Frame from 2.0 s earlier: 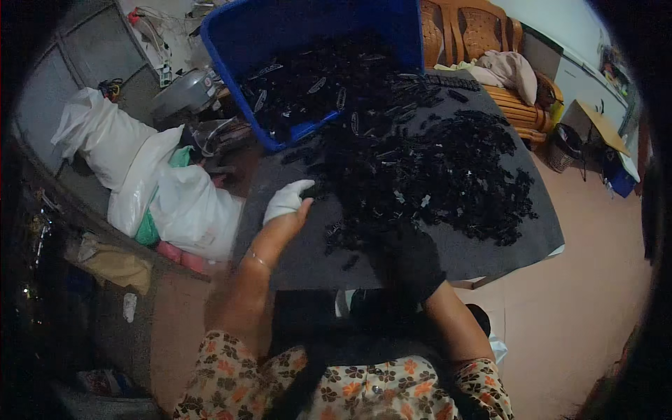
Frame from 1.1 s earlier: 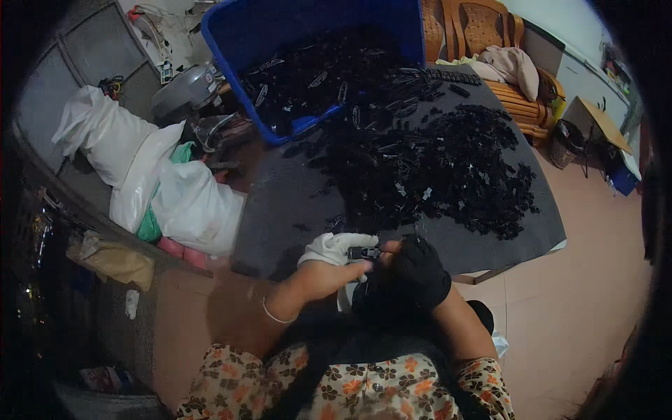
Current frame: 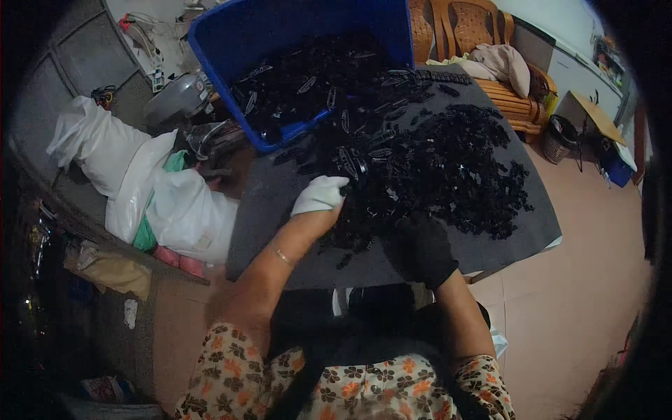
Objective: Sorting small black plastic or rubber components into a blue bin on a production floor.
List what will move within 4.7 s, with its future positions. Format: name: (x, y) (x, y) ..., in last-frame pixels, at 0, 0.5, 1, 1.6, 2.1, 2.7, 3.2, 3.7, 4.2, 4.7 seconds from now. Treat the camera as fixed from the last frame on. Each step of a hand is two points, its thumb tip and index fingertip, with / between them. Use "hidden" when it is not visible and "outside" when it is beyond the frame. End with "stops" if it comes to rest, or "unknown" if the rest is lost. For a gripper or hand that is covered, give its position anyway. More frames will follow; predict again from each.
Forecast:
black plastic clip: (345, 191) (344, 214) (363, 244) (363, 287) hidden hidden hidden hidden hidden hidden
black plastic clip: hidden hidden hidden hidden (352, 236) (349, 238) (356, 251) (352, 251) (364, 234) (361, 266)
left hand: (342, 191)/(344, 178) (329, 212)/(336, 198) (360, 242)/(369, 236) (357, 292)/(361, 270) (350, 246)/(349, 222) (347, 244)/(346, 224) (361, 258)/(363, 237) (356, 255)/(358, 240) (359, 268)/(367, 244) (353, 273)/(358, 260)
right hand: (396, 241)/(398, 224) (388, 253)/(386, 239) (383, 265)/(376, 252) (377, 298)/(372, 279) (384, 240)/(384, 220) (408, 226)/(409, 226) (373, 252)/(375, 246) (370, 256)/(371, 247) (370, 256)/(370, 256) (364, 265)/(366, 259)

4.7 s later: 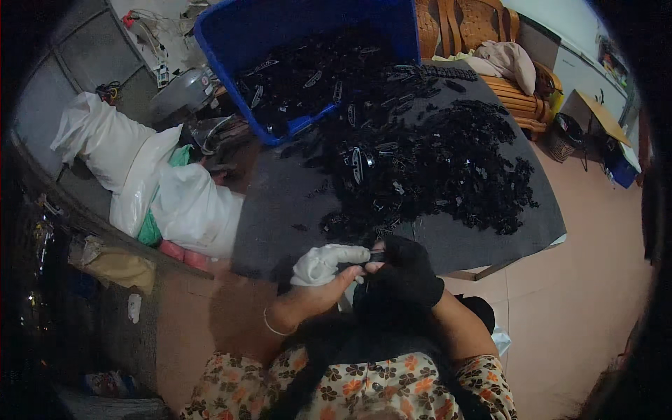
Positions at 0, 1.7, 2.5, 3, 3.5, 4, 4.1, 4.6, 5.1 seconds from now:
black plastic clip: hidden (369, 234) (378, 270) hidden hidden hidden hidden hidden hidden
black plastic clip: hidden hidden hidden (389, 195) (363, 210) (367, 228) (369, 230) (369, 241) hidden
left hand: (358, 266)/(363, 253) (370, 238)/(378, 219) (374, 279)/(375, 263) (376, 199)/(383, 183) (352, 206)/(354, 202) (357, 224)/(375, 216) (356, 224)/(376, 216) (371, 243)/(373, 231) (354, 222)/(363, 207)
right hand: (369, 259)/(371, 252) (395, 246)/(394, 238) (386, 283)/(387, 261) (394, 233)/(395, 221) (396, 240)/(393, 227) (393, 239)/(395, 236) (396, 240)/(396, 237) (386, 253)/(385, 244) (401, 282)/(402, 267)

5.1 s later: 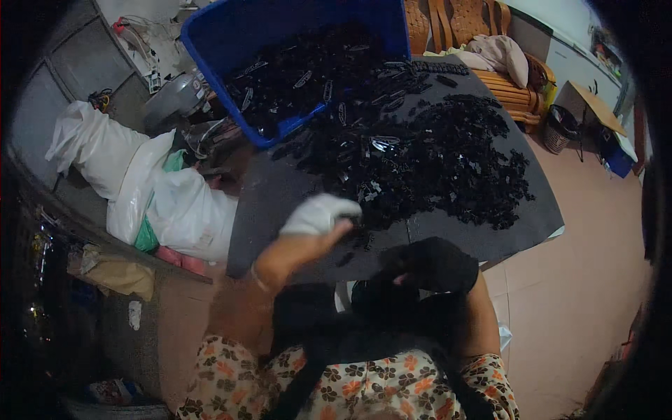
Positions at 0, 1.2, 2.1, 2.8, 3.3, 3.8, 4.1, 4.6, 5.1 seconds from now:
black plastic clip: hidden (361, 233) (359, 246) (359, 260) (369, 268) (361, 272) (356, 271) (353, 262) (366, 255)
left hand: (348, 222)/(356, 207) (358, 240)/(364, 218) (364, 251)/(366, 232) (361, 260)/(370, 249) (369, 270)/(377, 258) (366, 277)/(369, 258) (362, 279)/(364, 258) (368, 271)/(369, 247) (364, 269)/(364, 242)
right hand: (397, 281)/(397, 267) (384, 250)/(383, 243) (381, 264)/(377, 251) (375, 270)/(376, 259) (377, 270)/(380, 250) (375, 277)/(376, 266) (376, 274)/(375, 261) (377, 277)/(370, 261) (375, 269)/(372, 256)

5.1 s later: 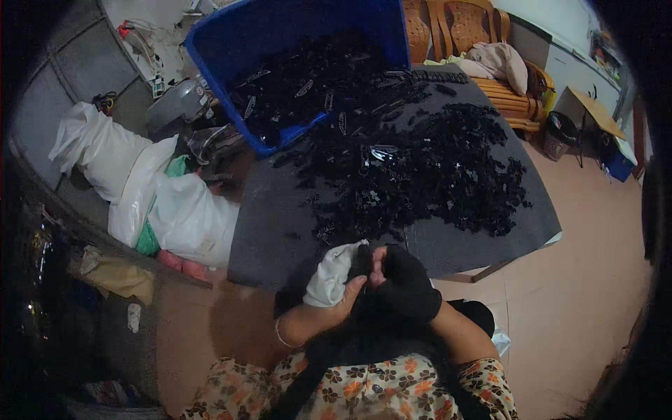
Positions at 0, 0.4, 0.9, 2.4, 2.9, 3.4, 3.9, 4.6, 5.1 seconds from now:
black plastic clip: (363, 261) (358, 260) (353, 273) hidden hidden hidden hidden hidden hidden
left hand: (361, 275)/(361, 249) (338, 256)/(348, 240) (354, 276)/(360, 263) (362, 210)/(357, 200) (338, 191)/(341, 182) (335, 198)/(330, 195) (341, 208)/(342, 195) (363, 236)/(375, 232) (359, 244)/(374, 233)
right hand: (372, 275)/(369, 263) (380, 264)/(376, 252) (373, 295)/(360, 270) (395, 250)/(392, 235) (402, 245)/(402, 232) (396, 243)/(397, 232) (398, 242)/(398, 235) (394, 259)/(390, 255) (393, 253)/(394, 247)

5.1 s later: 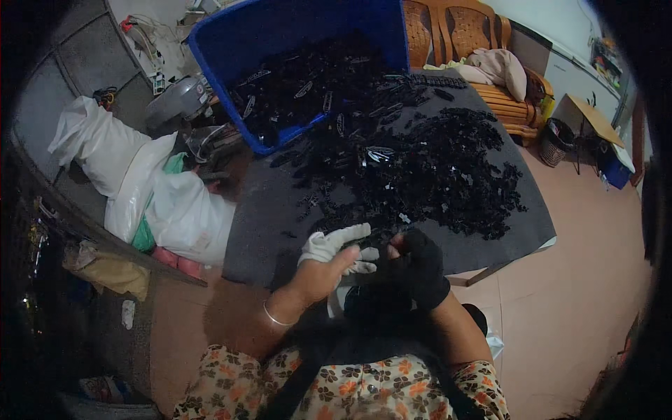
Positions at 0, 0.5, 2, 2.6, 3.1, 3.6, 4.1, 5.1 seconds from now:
black plastic clip: hidden hidden hidden (358, 251) (361, 259) (363, 280) hidden hidden
left hand: (353, 244)/(368, 233) (362, 276)/(375, 248) (339, 223)/(335, 217) (346, 241)/(363, 232) (361, 256)/(368, 245) (360, 285)/(367, 270) (370, 178)/(364, 159) (349, 227)/(364, 220)
right hand: (387, 254)/(388, 248) (369, 264)/(372, 265) (377, 269)/(371, 252) (379, 266)/(375, 254) (378, 275)/(374, 264) (372, 287)/(372, 272) (406, 244)/(410, 233) (381, 260)/(385, 250)

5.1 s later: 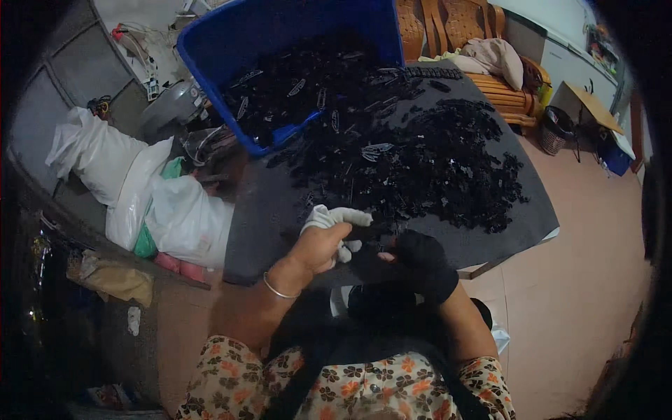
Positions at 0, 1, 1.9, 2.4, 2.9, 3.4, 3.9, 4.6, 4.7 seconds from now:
black plastic clip: (360, 232) (367, 250) hidden hidden hidden hidden hidden hidden hidden
black plastic clip: hidden hidden hidden (348, 222) (366, 240) (363, 229) (376, 242) (376, 240) (373, 247)
left hand: (348, 225)/(363, 217) (370, 258)/(376, 235) (351, 199)/(341, 181) (353, 226)/(355, 209) (367, 248)/(370, 228) (362, 242)/(361, 227) (368, 259)/(373, 243) (365, 269)/(371, 251) (359, 267)/(364, 249)
right hand: (382, 257)/(385, 247) (389, 267)/(388, 254) (390, 257)/(390, 245) (390, 242)/(391, 231) (386, 246)/(387, 238) (393, 235)/(394, 231) (383, 242)/(379, 255) (372, 263)/(368, 265) (368, 264)/(367, 262)

